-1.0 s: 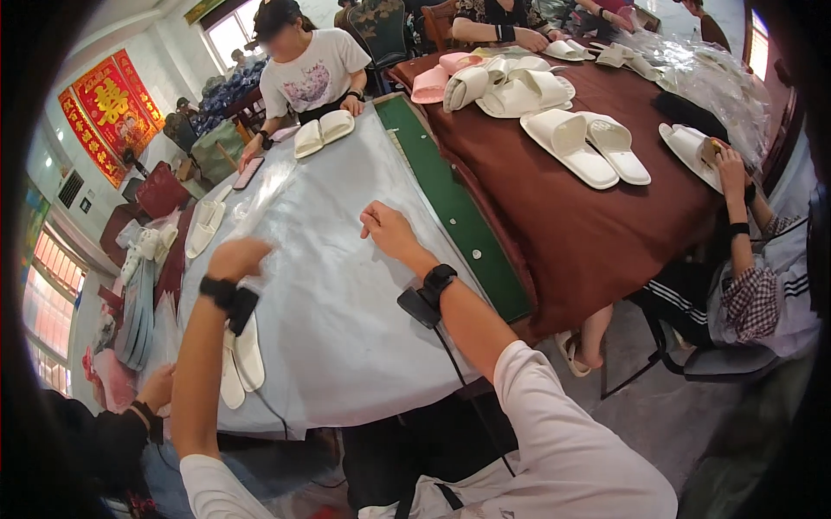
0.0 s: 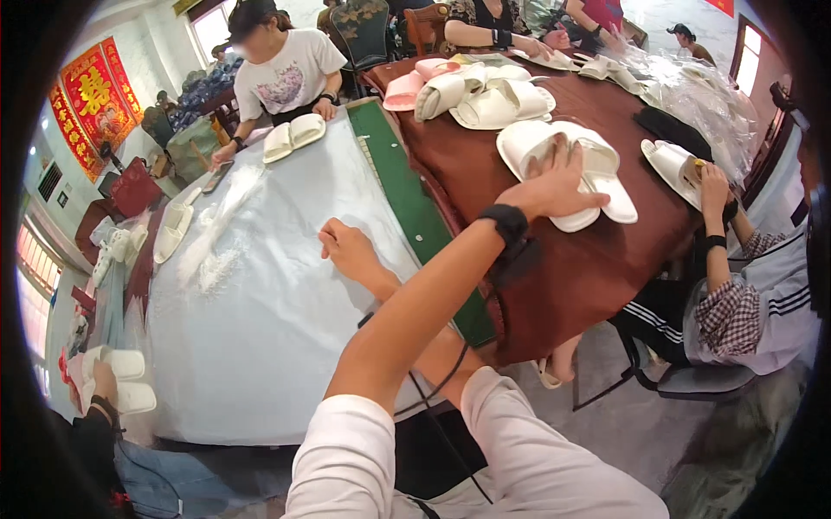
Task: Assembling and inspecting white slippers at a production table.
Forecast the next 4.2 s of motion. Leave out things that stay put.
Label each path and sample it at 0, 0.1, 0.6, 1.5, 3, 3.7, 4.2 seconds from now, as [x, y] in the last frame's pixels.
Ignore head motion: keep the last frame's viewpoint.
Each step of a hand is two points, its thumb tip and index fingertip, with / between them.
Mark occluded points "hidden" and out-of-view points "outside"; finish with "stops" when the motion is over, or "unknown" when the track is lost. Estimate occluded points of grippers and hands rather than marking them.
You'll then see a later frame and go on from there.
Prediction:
white slipper: [539, 169] [542, 149] [291, 262] [289, 339] stops
white slipper: [599, 169] [609, 166] [375, 269] [334, 320] stops
thin plastic tag fastener: hidden hidden hidden [434, 194] hidden [307, 232] [305, 240]
left hand: [610, 204]/[575, 142] [613, 216]/[581, 136] [398, 336]/[329, 253] [307, 307]/[302, 295] [218, 264]/[226, 250] [286, 243]/[295, 238] [291, 243]/[298, 241]
right hand: [325, 234]/[328, 239] [325, 233]/[329, 238] [335, 224]/[334, 229] [309, 245]/[311, 249] [375, 196]/[381, 190] [324, 223]/[323, 228] [316, 240]/[321, 249]

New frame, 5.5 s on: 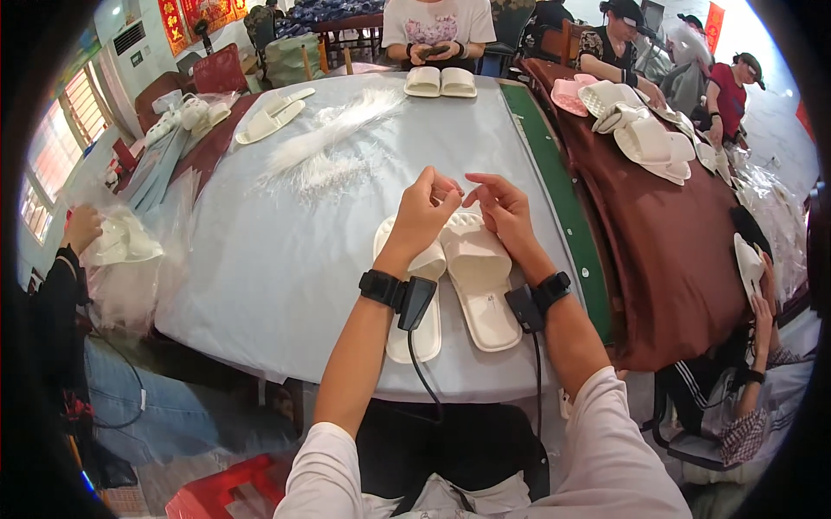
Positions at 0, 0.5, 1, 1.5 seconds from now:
left hand: [457, 189]/[450, 194] [456, 186]/[459, 175] [448, 183]/[457, 179] [453, 190]/[453, 180]
right hand: [479, 192]/[466, 179] [484, 187]/[473, 184] [481, 192]/[468, 186] [457, 202]/[452, 189]

